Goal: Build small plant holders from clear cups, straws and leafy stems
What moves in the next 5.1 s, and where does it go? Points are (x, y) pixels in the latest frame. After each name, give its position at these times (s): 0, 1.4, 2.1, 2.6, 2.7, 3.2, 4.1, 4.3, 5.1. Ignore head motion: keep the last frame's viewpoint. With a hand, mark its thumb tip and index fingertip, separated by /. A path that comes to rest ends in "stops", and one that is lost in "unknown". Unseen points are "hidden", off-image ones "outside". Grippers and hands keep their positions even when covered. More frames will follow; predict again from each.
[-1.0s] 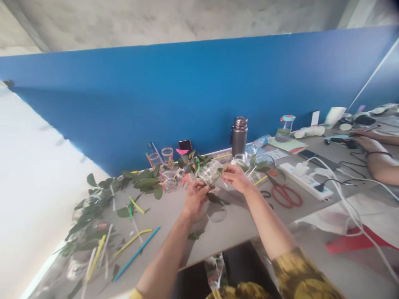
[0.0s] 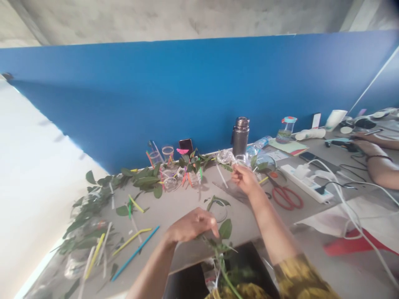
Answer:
clear ribbed plastic cup: (226, 158) (218, 175) (219, 180) (232, 171) (233, 172) (231, 195) (232, 179) (233, 176) (207, 200)
roll of white tape: (217, 210) (217, 210) (217, 210) (217, 210) (217, 210) (217, 210) (217, 210) (217, 210) (206, 222)
short stem with green leaves: hidden (218, 181) (214, 190) (208, 246) (217, 251) hidden hidden hidden hidden
small dark leafy sprig: (195, 234) (195, 234) (195, 234) (195, 234) (195, 234) (195, 234) (195, 234) (195, 234) (190, 246)
left hand: (218, 220)/(217, 234) (216, 176)/(217, 177) (212, 180)/(207, 176) (212, 231)/(213, 233) (220, 238)/(222, 243) (215, 194)/(215, 193) (204, 202)/(209, 210) (217, 239)/(210, 212) (185, 222)/(182, 217)
right hand: (233, 165)/(233, 167) (226, 176)/(230, 183) (225, 184)/(231, 191) (231, 183)/(238, 193) (233, 184)/(240, 193) (227, 202)/(231, 206) (230, 190)/(237, 196) (234, 186)/(240, 192) (217, 200)/(217, 206)

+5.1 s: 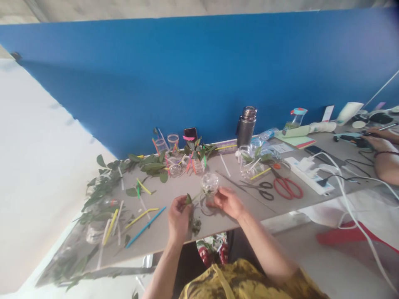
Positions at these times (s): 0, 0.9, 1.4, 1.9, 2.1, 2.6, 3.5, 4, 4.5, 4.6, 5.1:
clear ribbed plastic cup: (210, 185) (216, 168) (218, 171) (221, 169) (221, 167) (226, 167) (210, 172) (206, 165) (201, 165) (202, 165) (207, 166)
roll of white tape: (208, 204) (219, 189) (220, 191) (223, 192) (222, 190) (220, 186) stops
small dark leafy sprig: (194, 223) (185, 220) (185, 220) (191, 219) (195, 231) hidden hidden hidden hidden hidden hidden
left hand: (188, 204)/(186, 199) (215, 249)/(219, 246) (211, 197)/(212, 183) (212, 229)/(213, 237) (193, 216)/(195, 211) (210, 220)/(213, 234) (206, 172)/(202, 163) (209, 176)/(198, 163) (201, 171)/(191, 163) (201, 171)/(191, 163) (211, 178)/(198, 163)
right hand: (220, 186)/(219, 191) (224, 173)/(224, 177) (226, 173)/(227, 178) (228, 172)/(229, 177) (228, 172)/(230, 178) (232, 172)/(231, 176) (220, 179)/(217, 177) (216, 169)/(215, 167) (213, 176)/(213, 179) (214, 176)/(211, 179) (218, 168)/(217, 171)

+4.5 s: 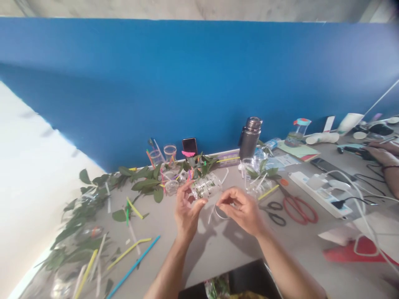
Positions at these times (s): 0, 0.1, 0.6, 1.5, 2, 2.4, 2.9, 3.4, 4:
clear ribbed plastic cup: (204, 187) (205, 187) (211, 189) (216, 195) (215, 200) (219, 201) (222, 200) stops
left hand: (205, 196)/(193, 184) (205, 196)/(193, 184) (217, 206)/(201, 186) (212, 206)/(207, 190) (212, 202)/(214, 202) (190, 197)/(196, 199) (193, 197)/(198, 211) (218, 206)/(220, 205) (216, 210)/(217, 209)
right hand: (220, 204)/(220, 207) (221, 204)/(217, 207) (224, 191)/(223, 195) (225, 190)/(222, 191) (218, 207)/(221, 215) (228, 201)/(221, 207) (233, 197)/(224, 205) (227, 198)/(224, 210) (231, 193)/(226, 206)

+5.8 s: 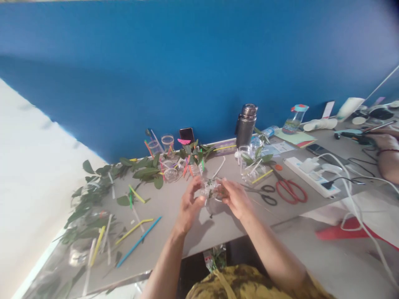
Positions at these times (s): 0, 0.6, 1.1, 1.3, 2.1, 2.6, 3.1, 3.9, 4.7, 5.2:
clear ribbed plastic cup: (211, 190) (207, 194) (210, 194) (208, 195) (210, 200) (187, 191) (183, 194) (199, 186) stops
roll of white tape: (220, 194) (220, 194) (220, 194) (220, 194) (220, 194) (220, 194) (218, 192) (223, 191) (223, 232) (219, 211)
left hand: (206, 194)/(201, 179) (197, 191)/(202, 202) (210, 205)/(204, 192) (202, 201)/(208, 204) (199, 202)/(209, 202) (176, 199)/(190, 199) (176, 200)/(186, 197) (190, 193)/(195, 188) (198, 194)/(195, 184) (195, 194)/(194, 186)
right hand: (220, 177)/(216, 182) (215, 192)/(214, 195) (223, 184)/(218, 196) (220, 189)/(214, 189) (217, 190)/(215, 199) (234, 179)/(232, 183) (213, 195)/(215, 196) (224, 189)/(218, 185) (207, 203)/(217, 208) (215, 192)/(215, 194)

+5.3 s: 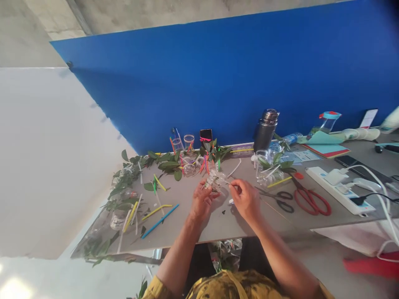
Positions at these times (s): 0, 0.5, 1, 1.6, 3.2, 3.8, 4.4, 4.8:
clear ribbed plastic cup: (216, 181) (217, 182) (217, 187) (207, 182) (202, 177) (196, 170) (205, 168) (216, 164)
roll of white tape: (233, 202) hidden hidden hidden (224, 198) (237, 202) (248, 207) (245, 206)
left hand: (212, 187)/(209, 181) (219, 191)/(208, 179) (217, 188)/(211, 184) (211, 186)/(202, 178) (204, 182)/(195, 174) (199, 175)/(190, 168) (208, 171)/(200, 164) (219, 169)/(209, 153)
right hand: (232, 186)/(230, 188) (231, 185)/(225, 188) (226, 189)/(221, 190) (218, 194)/(228, 196) (226, 194)/(222, 186) (234, 191)/(230, 187) (239, 190)/(237, 194) (239, 182)/(235, 182)

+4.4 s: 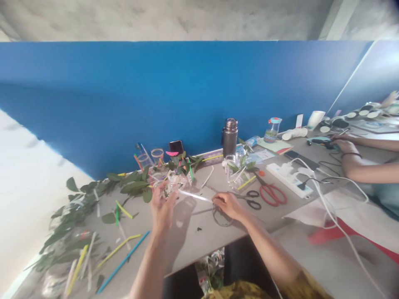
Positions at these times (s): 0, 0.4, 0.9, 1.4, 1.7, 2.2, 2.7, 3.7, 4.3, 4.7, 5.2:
clear ribbed plastic cup: (175, 184) (186, 178) (188, 181) (185, 181) (189, 182) (192, 182) (193, 186) (194, 186) (195, 186) (192, 189) (200, 188)
roll of white tape: (223, 215) (219, 215) (215, 215) (219, 216) (218, 217) (216, 218) (220, 216) (224, 215) (226, 210) (210, 205) (225, 225)
left hand: (178, 187)/(169, 181) (189, 184)/(178, 167) (189, 187)/(183, 176) (191, 186)/(180, 176) (191, 188)/(185, 178) (191, 190)/(187, 178) (196, 194)/(190, 181) (196, 196)/(189, 182) (192, 195)/(189, 181) (190, 192)/(190, 181) (201, 200)/(192, 183)
right hand: (213, 200)/(212, 204) (212, 191)/(208, 192) (199, 189)/(199, 198) (204, 191)/(208, 202) (202, 190)/(202, 200) (200, 195)/(200, 204) (208, 188)/(208, 197) (208, 186)/(211, 197) (209, 187)/(212, 190) (210, 187)/(212, 192) (222, 200)/(228, 206)

